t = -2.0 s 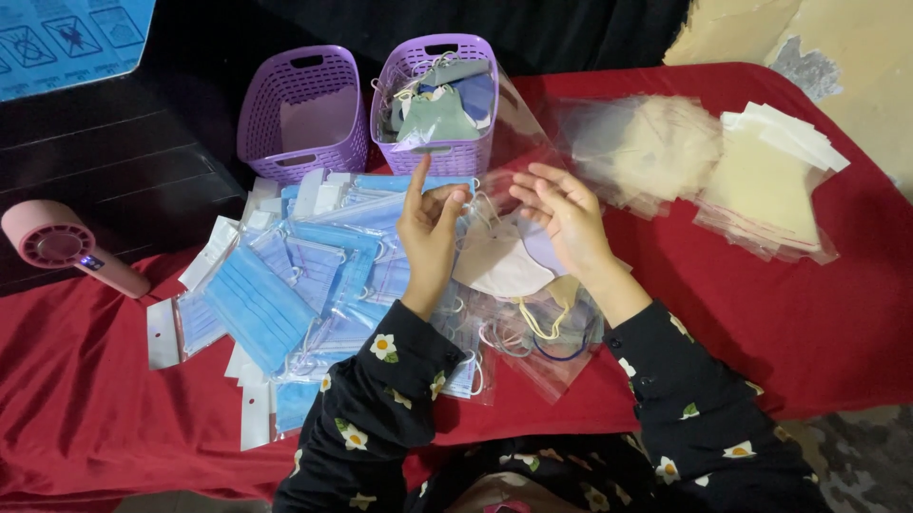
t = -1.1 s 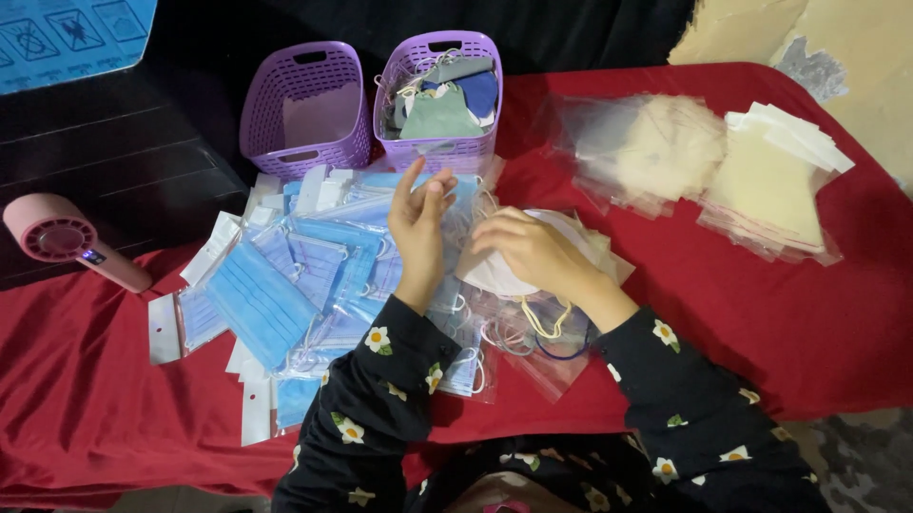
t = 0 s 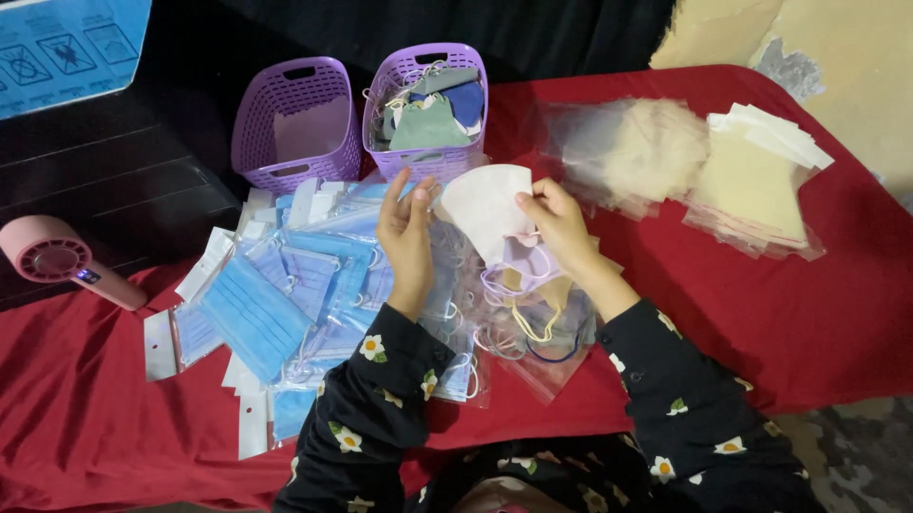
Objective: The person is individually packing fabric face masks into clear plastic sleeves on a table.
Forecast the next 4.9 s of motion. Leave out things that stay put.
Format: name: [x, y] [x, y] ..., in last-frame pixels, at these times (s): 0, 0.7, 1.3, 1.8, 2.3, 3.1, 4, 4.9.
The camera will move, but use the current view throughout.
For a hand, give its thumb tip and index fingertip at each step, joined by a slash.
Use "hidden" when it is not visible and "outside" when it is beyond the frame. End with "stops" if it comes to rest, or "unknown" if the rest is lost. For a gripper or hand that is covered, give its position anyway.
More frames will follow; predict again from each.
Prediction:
pale pink fabric mask: [488, 207] [483, 199] [474, 215] [479, 210] [475, 197] [477, 187] [473, 187] [547, 260]
clear plastic sleeve: [449, 185] [450, 189] [467, 197] [476, 198] [475, 192] [482, 181] [485, 183] [554, 260]
left hand: [420, 191]/[404, 169] [419, 192]/[400, 170] [451, 198]/[430, 169] [467, 211]/[409, 154] [466, 211]/[414, 154] [464, 222]/[453, 209] [464, 208]/[468, 202] [460, 195]/[448, 167]
right hand: [524, 197]/[525, 196] [521, 193]/[521, 195] [505, 199]/[501, 209] [514, 195]/[508, 201] [496, 213]/[499, 209] [501, 209]/[501, 203] [500, 201]/[492, 200] [590, 184]/[599, 167]

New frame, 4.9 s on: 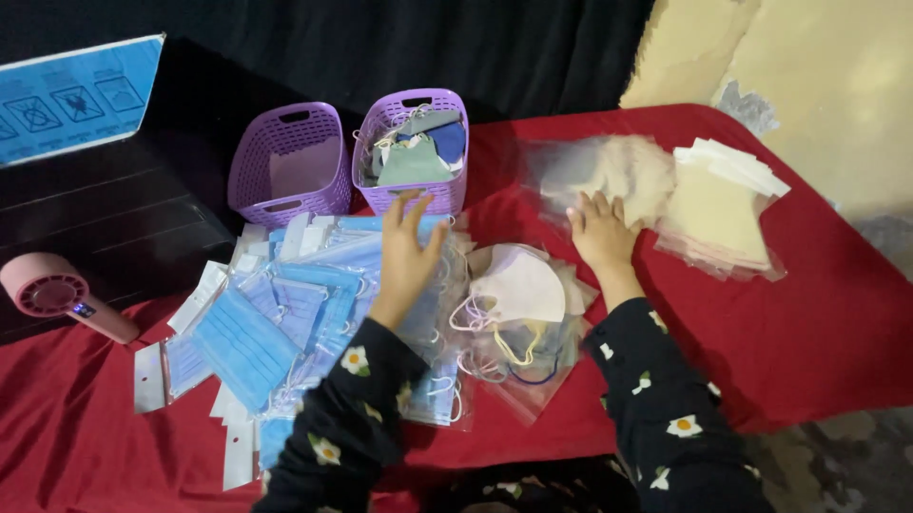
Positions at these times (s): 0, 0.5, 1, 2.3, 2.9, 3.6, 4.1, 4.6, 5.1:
sage green fabric mask: [414, 164] [422, 150] [416, 142] [462, 287] stops
clear plastic sleeve: [578, 178] [578, 178] [582, 177] [528, 132] [503, 196] [483, 206] [496, 177] [457, 216] [484, 227]
left hand: [446, 223]/[434, 197] [424, 149]/[400, 172] [381, 140]/[384, 141] [451, 246]/[447, 223] [438, 229]/[439, 226] [417, 225]/[430, 219] [429, 227]/[411, 213] [466, 249]/[451, 212] [458, 238]/[453, 229]
right hand: [571, 211]/[580, 195] [572, 200]/[576, 191] [568, 208]/[570, 199] [538, 210]/[524, 181] [512, 221]/[560, 163] [506, 225]/[536, 174] [526, 206]/[537, 205] [477, 242]/[491, 240] [480, 237]/[466, 248]

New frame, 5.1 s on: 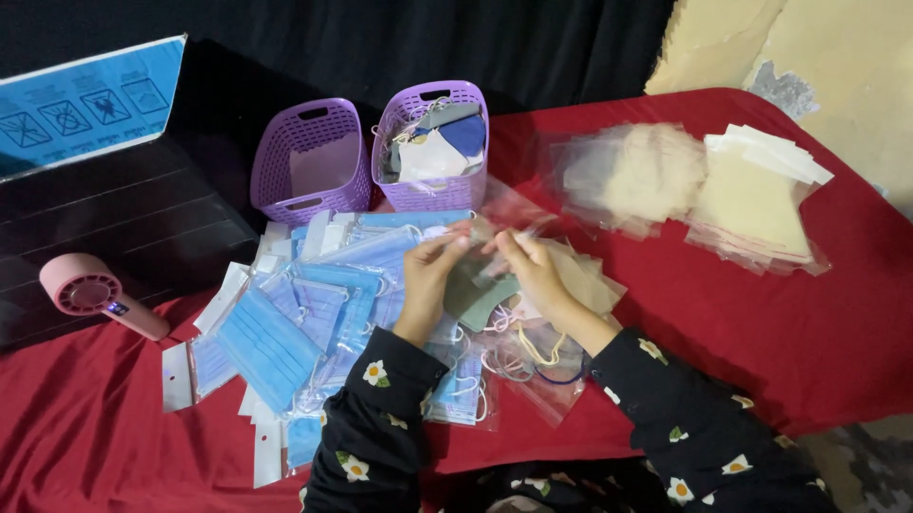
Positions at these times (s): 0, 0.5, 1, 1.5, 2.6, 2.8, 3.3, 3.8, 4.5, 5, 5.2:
sage green fabric mask: [478, 292] [473, 290] [499, 269] [501, 243] [529, 223] [535, 220] [504, 248] [490, 246] [485, 256] [476, 235] [475, 239]
clear plastic sleeve: [499, 225] [456, 209] [433, 180] [473, 171] [462, 208] [464, 207] [480, 225] [475, 226] [476, 233] [474, 222] [473, 224]
left hand: [473, 237]/[468, 228] [453, 228]/[448, 223] [436, 225]/[434, 215] [436, 225]/[407, 207] [451, 233]/[414, 196] [455, 235]/[421, 197] [468, 243]/[437, 194] [450, 243]/[428, 194] [452, 251]/[446, 195] [459, 235]/[428, 195] [458, 235]/[426, 194]
right hand: [495, 236]/[481, 247] [467, 319]/[475, 259] [485, 264]/[490, 242] [488, 254]/[480, 242] [540, 205]/[550, 218] [548, 199]/[555, 205] [498, 227]/[512, 235] [501, 230]/[505, 223] [494, 237]/[499, 238] stops

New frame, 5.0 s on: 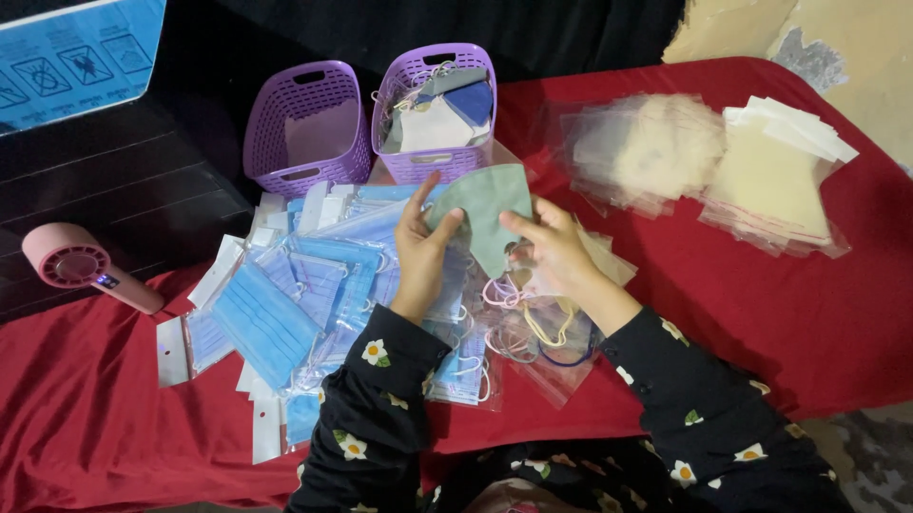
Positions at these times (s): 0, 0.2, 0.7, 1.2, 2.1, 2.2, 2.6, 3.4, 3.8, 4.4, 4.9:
sage green fabric mask: [482, 211] [481, 215] [484, 211] [477, 197] [486, 188] [487, 186] [491, 176] [478, 187] [406, 176] [502, 224] [502, 224]
clear plastic sleeve: [479, 197] [478, 199] [481, 201] [482, 190] [488, 176] [489, 175] [493, 166] [486, 182] [416, 187] [495, 234] [495, 234]
left hand: [463, 211]/[431, 167] [463, 211]/[428, 166] [488, 226]/[474, 206] [474, 218]/[453, 187] [492, 224]/[474, 191] [494, 226]/[473, 188] [497, 237]/[476, 190] [481, 221]/[482, 218] [401, 201]/[406, 221] [450, 148]/[434, 134] [413, 137]/[419, 128]
right hand: [496, 213]/[502, 207] [494, 217]/[502, 209] [503, 216]/[507, 210] [499, 215]/[504, 211] [507, 205]/[509, 202] [508, 200]/[508, 199] [521, 195]/[520, 194] [505, 202]/[503, 205] [531, 185]/[525, 174] [576, 189]/[588, 165] [583, 188]/[595, 168]

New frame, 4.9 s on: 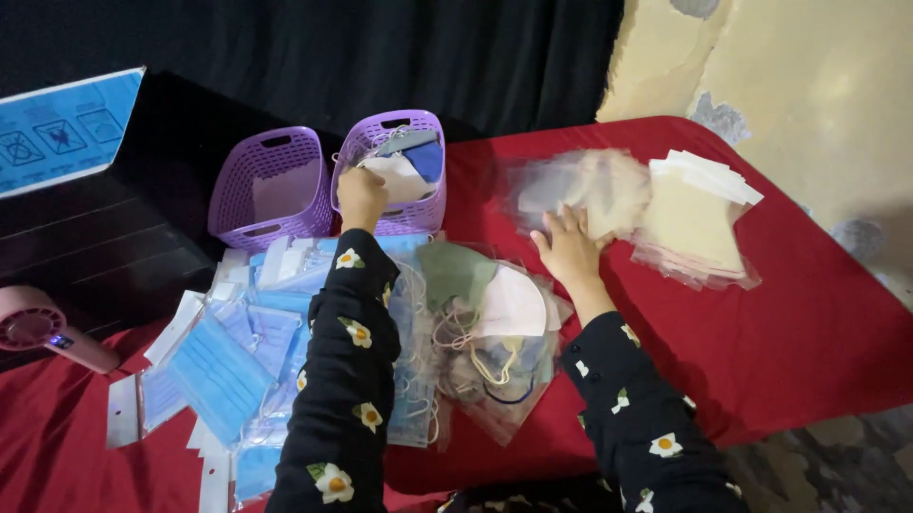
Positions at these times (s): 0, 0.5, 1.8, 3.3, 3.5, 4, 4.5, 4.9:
pale pink fabric mask: [398, 178] [374, 166] [411, 312] [411, 312] [411, 312] [411, 312] [411, 312] [420, 305]
clear plastic sleeve: [549, 195] [551, 197] [443, 267] [432, 275] [434, 233] [431, 222] [395, 221] [375, 205]
left hand: [376, 189]/[381, 180] [339, 167]/[361, 147] [407, 265]/[409, 247] [426, 265]/[403, 277] [425, 262]/[406, 269] [431, 268]/[412, 246] [370, 238]/[372, 237] [372, 239]/[370, 241]
right hand: [532, 231]/[543, 213] [534, 230]/[548, 214] [501, 231]/[493, 243] [435, 299]/[478, 214] [439, 290]/[473, 216] [443, 270]/[454, 224] [424, 313]/[434, 237] [441, 295]/[443, 283]

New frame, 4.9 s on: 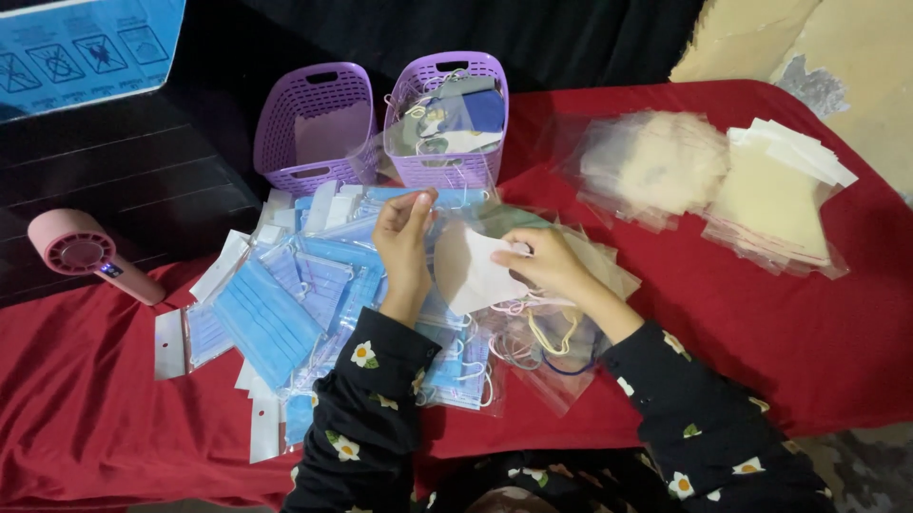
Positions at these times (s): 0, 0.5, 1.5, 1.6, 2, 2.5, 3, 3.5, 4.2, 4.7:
pale pink fabric mask: [475, 269] [480, 283] [501, 205] [500, 203] [498, 203] [491, 210] [494, 205] [489, 200] [504, 190] [509, 184]
clear plastic sleeve: [435, 157] [409, 157] [433, 163] [436, 164] [471, 181] [479, 190] [483, 191] [477, 186] [502, 173] [508, 171]
left hand: [427, 194]/[423, 196] [410, 193]/[406, 195] [436, 199]/[446, 192] [439, 200]/[448, 193] [450, 204]/[455, 195] [475, 218]/[437, 173] [478, 220]/[417, 163] [491, 228]/[448, 174] [510, 243]/[498, 215] [519, 253]/[514, 233]
right hand: [492, 260]/[494, 248] [496, 271]/[490, 259] [529, 212]/[527, 202] [530, 210]/[528, 200] [524, 209]/[525, 196] [511, 222]/[512, 203] [515, 218]/[513, 204] [514, 218]/[509, 207] [521, 205]/[515, 201] [535, 187]/[531, 193]

